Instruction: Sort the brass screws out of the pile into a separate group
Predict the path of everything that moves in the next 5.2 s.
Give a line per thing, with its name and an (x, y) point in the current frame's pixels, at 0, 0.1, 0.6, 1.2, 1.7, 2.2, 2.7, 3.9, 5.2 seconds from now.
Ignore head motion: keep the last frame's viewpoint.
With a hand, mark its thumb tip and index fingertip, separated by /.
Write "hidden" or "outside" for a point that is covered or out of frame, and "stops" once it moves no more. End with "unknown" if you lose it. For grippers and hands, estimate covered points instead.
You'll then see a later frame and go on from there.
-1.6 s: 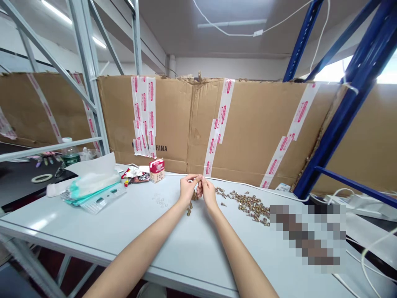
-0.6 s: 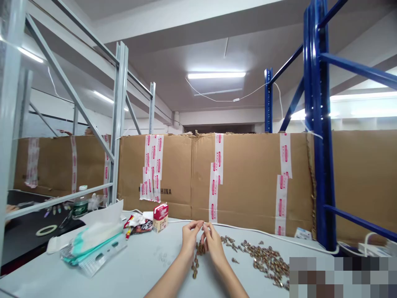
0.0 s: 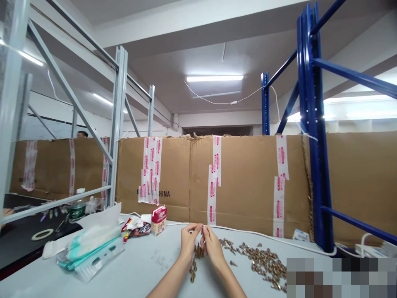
left hand: (203, 224)/(204, 228) (204, 224)/(205, 230) (207, 226)/(207, 229) (204, 222)/(205, 228) (204, 220)/(203, 230) (205, 223)/(204, 225) (204, 222)/(206, 221) (204, 222)/(207, 221) (185, 237)/(185, 232)
right hand: (204, 226)/(202, 235) (204, 225)/(204, 235) (209, 222)/(207, 236) (205, 221)/(205, 233) (206, 222)/(206, 234) (208, 221)/(207, 233) (207, 222)/(207, 234) (206, 221)/(202, 226) (228, 243)/(235, 253)

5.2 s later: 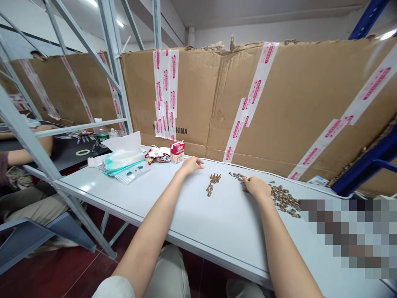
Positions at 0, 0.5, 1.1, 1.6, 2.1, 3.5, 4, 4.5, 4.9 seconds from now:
brass screw: hidden (217, 179) (216, 178) (217, 171) (219, 169) (225, 160) (224, 158) (228, 160) (227, 159)
left hand: (204, 168)/(203, 165) (198, 176)/(197, 172) (195, 174)/(194, 173) (211, 167)/(210, 168) (218, 167)/(217, 169) (225, 161)/(227, 160) (224, 159)/(225, 158) (226, 160)/(228, 161) (227, 160)/(228, 160)
right hand: (244, 177)/(248, 184) (218, 181)/(219, 179) (217, 180)/(218, 180) (219, 172)/(218, 173) (221, 170)/(219, 172) (228, 161)/(224, 167) (225, 161)/(224, 164) (230, 158)/(226, 168) (229, 160)/(226, 168)

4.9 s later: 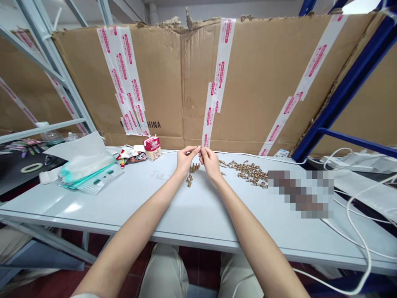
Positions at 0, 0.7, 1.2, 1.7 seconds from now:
left hand: (199, 149)/(202, 148) (200, 149)/(201, 149) (201, 149)/(202, 149) (191, 156)/(191, 153)
right hand: (201, 148)/(200, 157) (201, 148)/(201, 157) (201, 148)/(201, 156) (226, 165)/(230, 172)

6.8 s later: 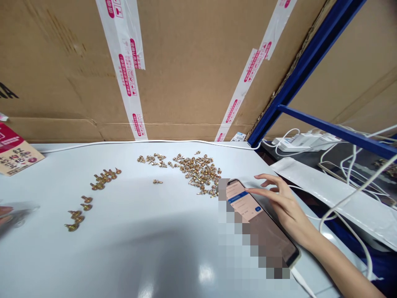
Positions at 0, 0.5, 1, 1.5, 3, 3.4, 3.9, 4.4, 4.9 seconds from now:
brass screw: hidden hidden hidden hidden hidden hidden hidden (103, 176) (81, 177)
right hand: (269, 195)/(248, 191) (280, 197)/(261, 208) (275, 197)/(273, 197) (279, 196)/(273, 188) (241, 163)/(243, 165) (142, 188)/(144, 178) (112, 184)/(112, 173) (104, 177)/(110, 174) (87, 166)/(109, 164)

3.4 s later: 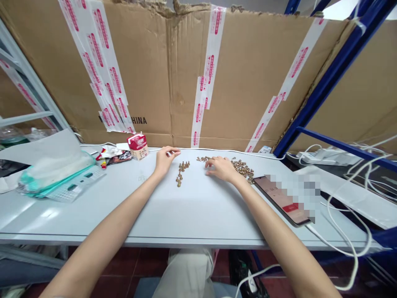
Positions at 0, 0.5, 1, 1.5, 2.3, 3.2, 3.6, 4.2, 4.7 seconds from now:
brass screw: hidden hidden (186, 165) (189, 160) (191, 157) stops
left hand: (181, 152)/(180, 152) (180, 152)/(180, 152) (179, 154)/(180, 153) (188, 157)/(188, 158) (189, 158)/(189, 158) (190, 156)/(190, 155) stops
right hand: (207, 173)/(207, 168) (195, 168)/(194, 162) (188, 165)/(189, 164) (196, 155)/(199, 156) (194, 158)/(193, 157) (194, 158)/(192, 158) stops

